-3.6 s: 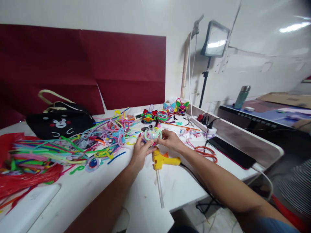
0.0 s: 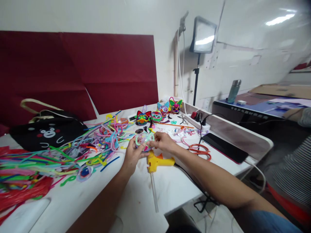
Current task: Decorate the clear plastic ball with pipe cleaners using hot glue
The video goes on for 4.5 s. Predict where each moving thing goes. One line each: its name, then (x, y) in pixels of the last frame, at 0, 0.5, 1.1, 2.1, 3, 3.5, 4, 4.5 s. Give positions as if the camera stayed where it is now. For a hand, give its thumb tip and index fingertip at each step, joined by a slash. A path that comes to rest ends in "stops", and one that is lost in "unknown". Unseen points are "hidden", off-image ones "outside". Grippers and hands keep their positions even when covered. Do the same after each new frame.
clear plastic ball with pipe cleaners: (144, 142) (144, 142) (144, 141) (138, 140) stops
yellow hot glue gun: (154, 162) (154, 162) (154, 162) (152, 164) (156, 149) (155, 146) stops
left hand: (146, 143)/(141, 139) (144, 142)/(141, 140) (140, 141)/(139, 140) (135, 139)/(132, 140) (136, 140)/(133, 138) (137, 140)/(136, 136) stops
right hand: (147, 144)/(154, 142) (147, 142)/(153, 142) (152, 135)/(152, 140) (161, 170)/(157, 160) (164, 160)/(157, 154) (164, 158)/(159, 152) stops

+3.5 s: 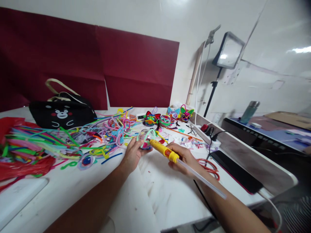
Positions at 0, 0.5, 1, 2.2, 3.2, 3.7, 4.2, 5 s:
clear plastic ball with pipe cleaners: (146, 139) (147, 139) (146, 139) (139, 136) (151, 140) (153, 141) (153, 144) (151, 147)
yellow hot glue gun: (165, 151) (164, 151) (164, 151) (163, 163) (160, 174) stops
left hand: (145, 140)/(145, 135) (145, 140)/(145, 135) (145, 140)/(146, 135) (138, 137)/(134, 138) (152, 143)/(147, 135) (154, 144)/(147, 136) (155, 146)/(150, 140) (154, 149)/(151, 140)
right hand: (171, 166)/(167, 159) (170, 165)/(166, 158) (169, 165)/(166, 158) (169, 172)/(163, 164) (154, 144)/(156, 137) (155, 145)/(157, 138) (156, 146)/(158, 143) (155, 148)/(159, 148)

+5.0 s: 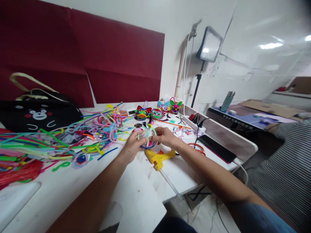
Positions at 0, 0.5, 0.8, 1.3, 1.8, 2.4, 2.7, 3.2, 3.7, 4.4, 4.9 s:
red-handled scissors: (195, 148) (195, 148) (195, 148) (195, 148) (185, 148) (186, 149) (189, 145) (179, 145) (163, 142) stops
left hand: (149, 139)/(145, 132) (148, 138)/(144, 131) (147, 137)/(144, 130) (146, 137)/(142, 133) stops
right hand: (150, 138)/(154, 138) (148, 137)/(150, 136) (155, 133)/(154, 127) (172, 150)/(167, 149) (191, 151)/(181, 147) (195, 151)/(190, 147) (200, 152)/(193, 144) (184, 150)/(177, 142) (167, 145)/(162, 137) stops

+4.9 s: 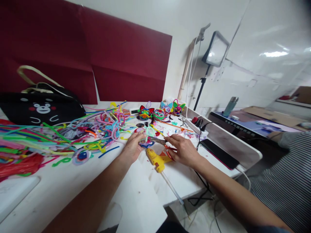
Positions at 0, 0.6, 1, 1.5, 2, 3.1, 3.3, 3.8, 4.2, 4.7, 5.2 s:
right hand: (169, 149)/(164, 139) (170, 150)/(164, 142) (170, 150)/(165, 141) (171, 150)/(166, 141) (170, 150)/(165, 142) (169, 153)/(163, 144) (168, 153)/(163, 145) (167, 151)/(164, 146) (165, 148)/(164, 146) (165, 147)/(165, 147) (164, 144)/(164, 145)

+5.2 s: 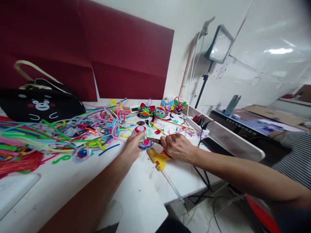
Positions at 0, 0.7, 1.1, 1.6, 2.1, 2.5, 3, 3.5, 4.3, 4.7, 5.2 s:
clear plastic ball with pipe cleaners: (144, 137) (144, 138) (145, 137) (147, 137) (145, 134) (142, 118) (147, 115) (149, 116) stops
yellow hot glue gun: (159, 159) (159, 159) (159, 159) (159, 159) (158, 158) (162, 137) (164, 131) (165, 133) stops
red-handled scissors: (160, 142) (162, 143) (181, 139) (184, 143) (190, 139) stops
left hand: (149, 133)/(145, 132) (150, 133)/(147, 133) (148, 133)/(145, 131) (149, 133)/(146, 131) (147, 131)/(144, 130) (143, 114)/(140, 113) (148, 111)/(144, 113) (151, 113)/(148, 113) stops
right hand: (165, 143)/(165, 143) (165, 145)/(165, 140) (181, 142)/(182, 138) (184, 147)/(181, 145) (170, 158)/(164, 152) (166, 144)/(164, 133) (163, 138)/(161, 130) (166, 140)/(164, 133) (166, 140)/(164, 133) (165, 139)/(165, 133) (166, 142)/(165, 135)

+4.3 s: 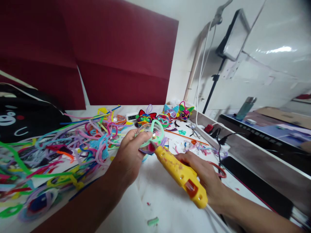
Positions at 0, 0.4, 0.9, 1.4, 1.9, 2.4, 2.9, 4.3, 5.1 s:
clear plastic ball with pipe cleaners: (151, 138) (151, 138) (150, 137) (150, 137) (150, 137) (150, 138) (150, 137) (149, 136) (139, 128)
yellow hot glue gun: (180, 175) (180, 175) (181, 175) (181, 175) (180, 174) (180, 175) (182, 175) (183, 177) (173, 181)
left hand: (153, 134)/(148, 135) (153, 133)/(148, 134) (153, 132)/(147, 132) (153, 131)/(146, 133) (152, 132)/(147, 133) (153, 131)/(147, 131) (153, 132)/(147, 131) (152, 130)/(147, 129) (142, 123)/(137, 122)
right hand: (180, 185)/(174, 165) (179, 184)/(175, 166) (178, 185)/(176, 168) (179, 182)/(175, 170) (176, 181)/(174, 170) (176, 181)/(177, 172) (180, 180)/(181, 175) (181, 185)/(177, 167) (177, 186)/(174, 172)

